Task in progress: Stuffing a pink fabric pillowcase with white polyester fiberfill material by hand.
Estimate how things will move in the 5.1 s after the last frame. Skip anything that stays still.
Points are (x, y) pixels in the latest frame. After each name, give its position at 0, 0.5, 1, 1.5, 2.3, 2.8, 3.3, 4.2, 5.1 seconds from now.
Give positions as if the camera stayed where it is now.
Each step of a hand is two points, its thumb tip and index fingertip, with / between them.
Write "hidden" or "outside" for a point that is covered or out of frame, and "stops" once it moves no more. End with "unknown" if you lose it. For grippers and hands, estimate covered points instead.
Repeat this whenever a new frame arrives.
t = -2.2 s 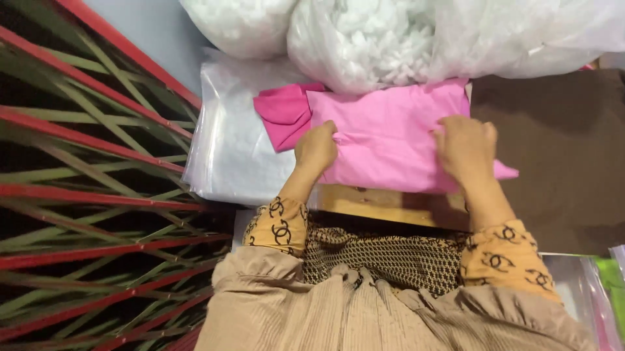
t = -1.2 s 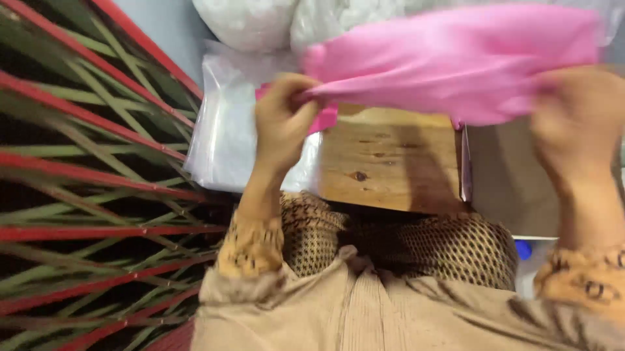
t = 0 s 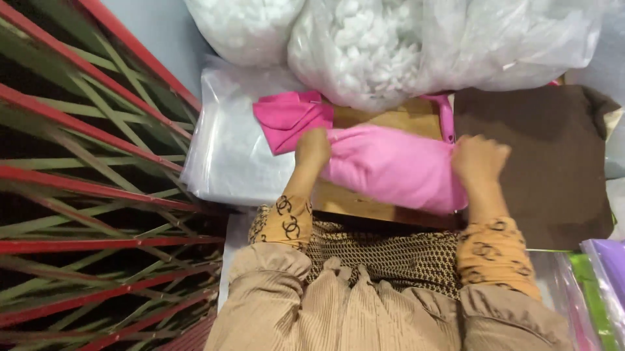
light pink fabric pillowcase: (393, 168) (423, 76) (391, 141) (382, 136) (373, 129) (395, 125) (401, 134) (382, 158) (396, 125)
left hand: (327, 145)/(325, 144) (300, 118)/(301, 105) (313, 146)/(312, 147) (329, 139)/(328, 136) (355, 150)/(356, 155) (358, 155)/(358, 155) (332, 136)/(331, 139) (322, 172)/(326, 169) (325, 128)/(321, 97)
right hand: (459, 153)/(463, 156) (578, 126)/(563, 112) (484, 139)/(490, 136) (409, 145)/(431, 120) (369, 153)/(362, 148) (365, 157)/(370, 158) (409, 151)/(411, 156) (408, 185)/(407, 179) (435, 151)/(463, 100)

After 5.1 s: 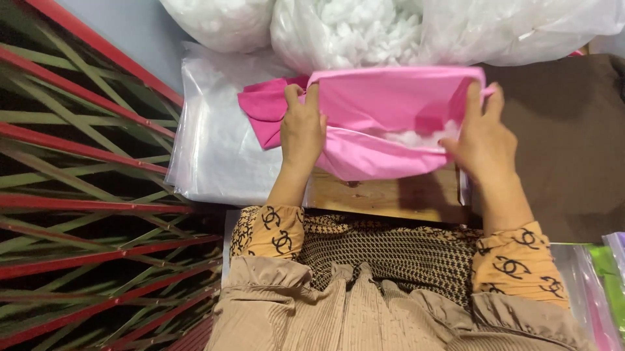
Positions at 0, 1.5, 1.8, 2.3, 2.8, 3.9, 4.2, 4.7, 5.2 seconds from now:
light pink fabric pillowcase: (393, 122) (378, 135) stops
handful of white fiberfill: hidden hidden hidden (407, 20) (417, 57) (394, 136) (428, 143) (398, 144) (422, 148)
left hand: (321, 118)/(315, 85) (380, 96)/(382, 71) (376, 28)/outside (384, 45)/(392, 25) (377, 87)/(387, 56) (363, 134)/(372, 125) (352, 123)/(361, 114) (378, 140)/(382, 130) (368, 149)/(377, 120)
right hand: (444, 140)/(477, 81) (393, 107)/(391, 85) (390, 19)/outside (425, 21)/(416, 4) (457, 66)/(455, 38) (420, 151)/(416, 133) (463, 149)/(462, 138) (400, 167)/(400, 124) (436, 157)/(430, 133)

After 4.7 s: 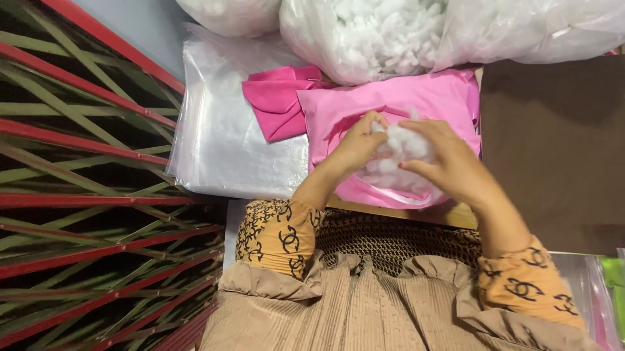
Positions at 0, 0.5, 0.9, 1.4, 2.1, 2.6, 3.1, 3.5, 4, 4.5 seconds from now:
handful of white fiberfill: (402, 144) (427, 149) (404, 147) (400, 154) (447, 143) (415, 147) (432, 150) (408, 165) (411, 157) (409, 164)
left hand: (382, 140)/(386, 130) (372, 149)/(381, 119) (376, 153)/(383, 129) (391, 156)/(394, 126) (352, 154)/(357, 143) (389, 160)/(396, 125) (372, 143)/(375, 137) (384, 182)/(391, 131) (370, 152)/(372, 143) (398, 183)/(404, 135)
right hand: (405, 168)/(405, 125) (442, 159)/(437, 134) (418, 156)/(413, 137) (409, 171)/(398, 139) (454, 154)/(446, 139) (439, 153)/(435, 127) (451, 144)/(448, 125) (428, 169)/(416, 137) (427, 155)/(427, 143) (429, 161)/(422, 143)

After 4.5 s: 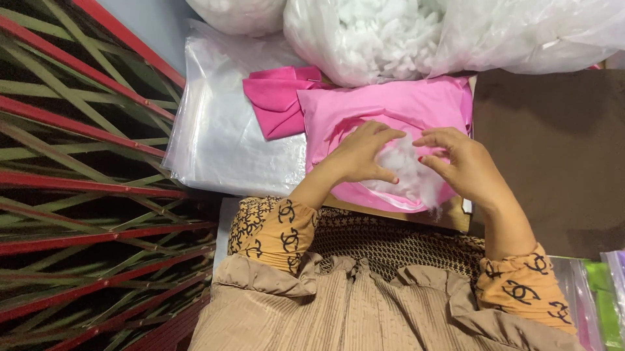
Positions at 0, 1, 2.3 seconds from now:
handful of white fiberfill: (405, 164) (402, 156) (396, 174)
left hand: (394, 182)/(401, 135) (375, 153)/(380, 143) (365, 172)/(375, 156)
right hand: (425, 161)/(418, 143) (431, 157)/(424, 144) (415, 180)/(407, 148)

